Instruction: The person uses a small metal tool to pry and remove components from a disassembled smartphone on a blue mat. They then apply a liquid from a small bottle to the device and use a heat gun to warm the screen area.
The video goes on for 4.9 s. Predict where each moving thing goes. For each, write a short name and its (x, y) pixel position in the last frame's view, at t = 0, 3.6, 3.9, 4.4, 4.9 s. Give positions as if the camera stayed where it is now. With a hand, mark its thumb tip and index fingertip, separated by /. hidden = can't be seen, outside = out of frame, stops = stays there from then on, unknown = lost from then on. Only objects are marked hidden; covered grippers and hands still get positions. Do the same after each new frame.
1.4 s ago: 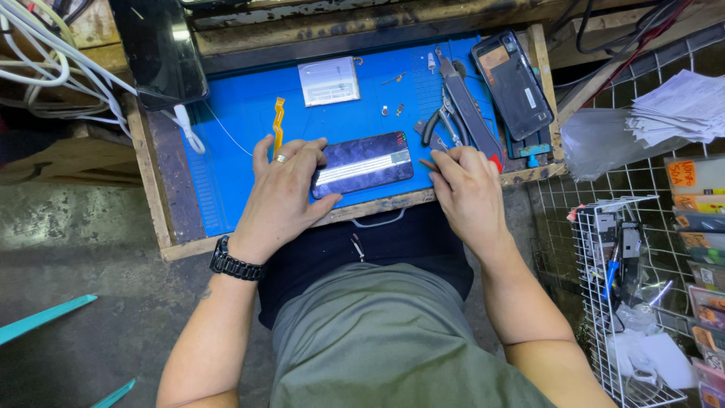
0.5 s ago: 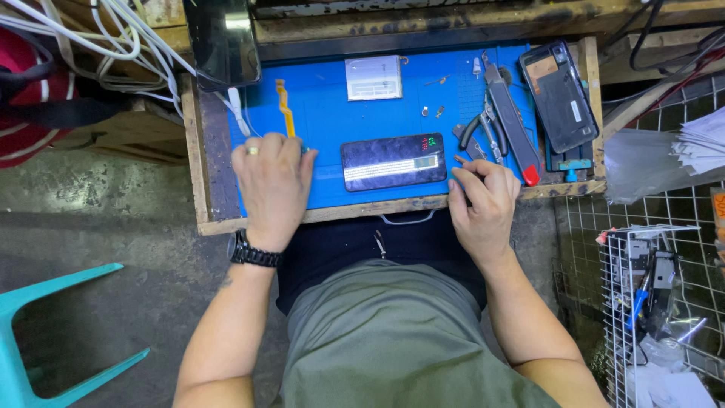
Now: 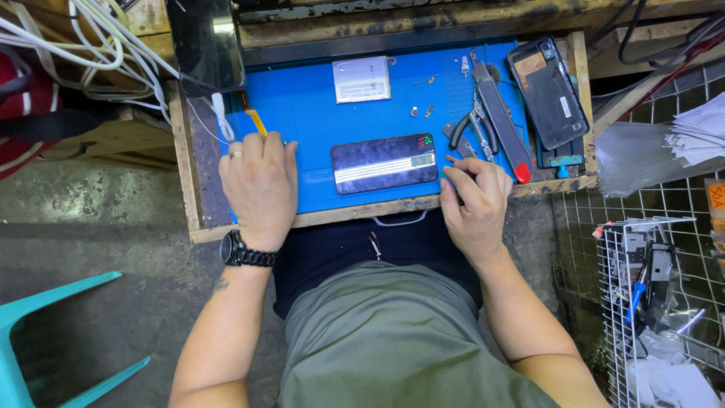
orange flex cable with small circuit board: (259, 125) (258, 140) stops
black heat gun: hidden outside outside (512, 208) (319, 143)
left hand: (294, 147)/(279, 146) (342, 208)/(321, 168) (348, 193)/(329, 149) (318, 185)/(297, 145) (222, 189)/(216, 180)
right hand: (441, 182)/(445, 169) outside outside (467, 224)/(507, 168) (288, 174)/(335, 121)

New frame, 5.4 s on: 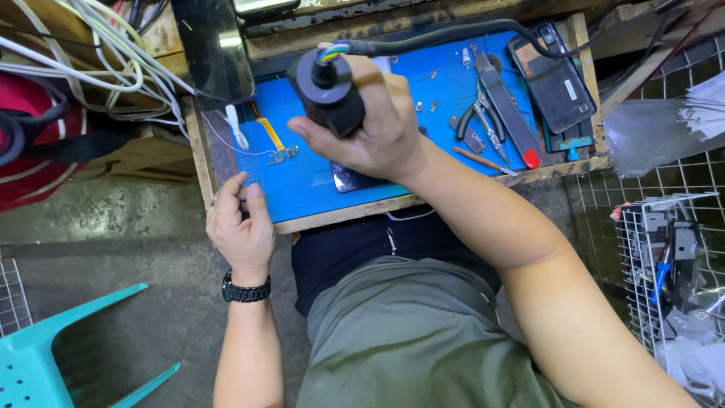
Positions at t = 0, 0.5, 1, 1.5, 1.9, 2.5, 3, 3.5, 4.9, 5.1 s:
black heat gun: (327, 93) (442, 87) (341, 102) (347, 141) (377, 171) (449, 165) (341, 146) (358, 98) (509, 134) (512, 152)
right hand: (295, 127)/(328, 59) (389, 109)/(447, 45) (302, 133)/(341, 67) (315, 176)/(367, 109) (346, 199)/(387, 129) (407, 192)/(466, 124) (309, 180)/(351, 119) (320, 131)/(361, 74) (465, 156)/(559, 104) (465, 169)/(550, 116)

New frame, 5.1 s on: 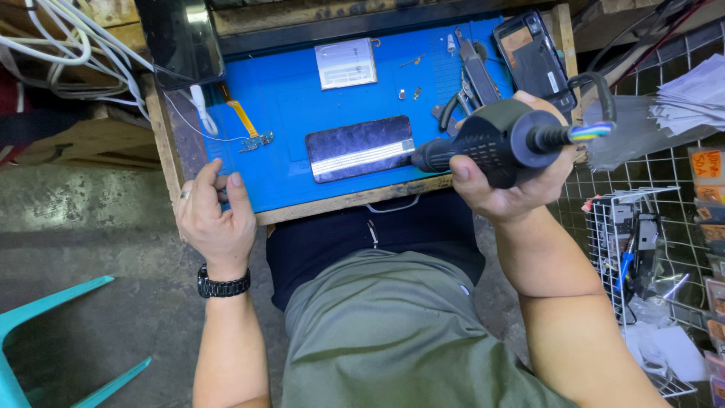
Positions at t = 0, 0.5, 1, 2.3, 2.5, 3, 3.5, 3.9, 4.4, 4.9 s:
black heat gun: (500, 144) (402, 166) (326, 166) (296, 73) (318, 66) (431, 54) (323, 76) (306, 85) (303, 148) (405, 161)
right hand: (451, 162)/(540, 107) (360, 195)/(424, 138) (292, 197)/(336, 122) (256, 107)/(304, 22) (277, 101)/(325, 17) (377, 78)/(444, 6) (280, 110)/(332, 28) (270, 125)/(311, 45) (272, 193)/(313, 113) (368, 194)/(428, 127)

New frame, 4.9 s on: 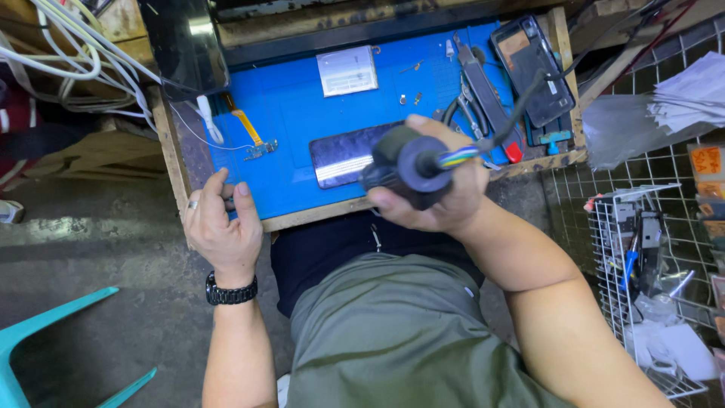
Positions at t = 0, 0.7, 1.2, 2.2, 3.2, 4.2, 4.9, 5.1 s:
black heat gun: (410, 167) (406, 167) (334, 135) (479, 66) (329, 95) (344, 172) (501, 139) (486, 142)
right hand: (374, 200)/(433, 133) (371, 197)/(423, 123) (296, 170)/(340, 106) (431, 86)/(500, 20) (287, 134)/(329, 63) (315, 207)/(350, 129) (459, 164)/(545, 96) (446, 169)/(525, 96)

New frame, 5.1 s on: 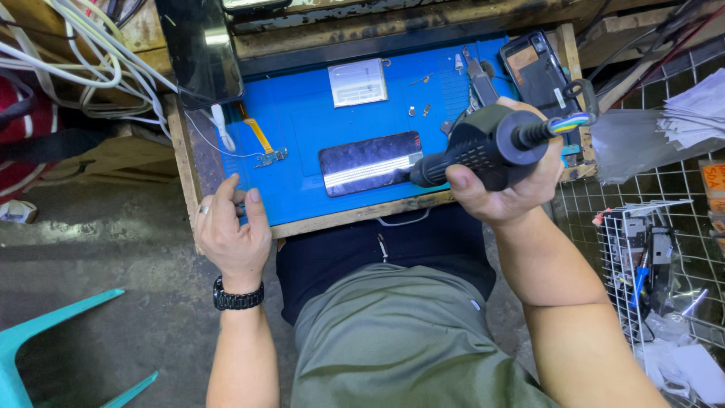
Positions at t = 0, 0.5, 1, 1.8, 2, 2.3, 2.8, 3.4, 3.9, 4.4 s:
black heat gun: (489, 148) (389, 163) (340, 121) (468, 76) (493, 81) (502, 84) (508, 91) (518, 145) (496, 156) (373, 177)
right hand: (449, 175)/(530, 104) (356, 200)/(419, 119) (306, 157)/(345, 86) (423, 98)/(489, 28) (451, 97)/(522, 32) (461, 104)/(535, 39) (465, 113)/(543, 53) (476, 165)/(562, 109) (452, 184)/(539, 119) (339, 213)/(393, 135)

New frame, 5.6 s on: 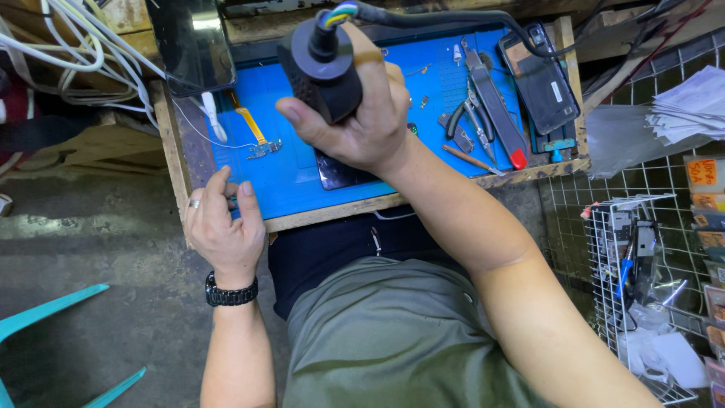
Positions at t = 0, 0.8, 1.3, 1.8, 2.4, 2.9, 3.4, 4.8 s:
black heat gun: (321, 70) (491, 55) (361, 70) (330, 91) (328, 143) (423, 143) (486, 141) (420, 64)
right hand: (281, 107)/(328, 26) (446, 75)/(510, 22) (315, 102)/(376, 22) (293, 130)/(341, 47) (292, 186)/(338, 112) (383, 176)/(454, 95) (442, 168)/(523, 93) (375, 88)/(440, 16)

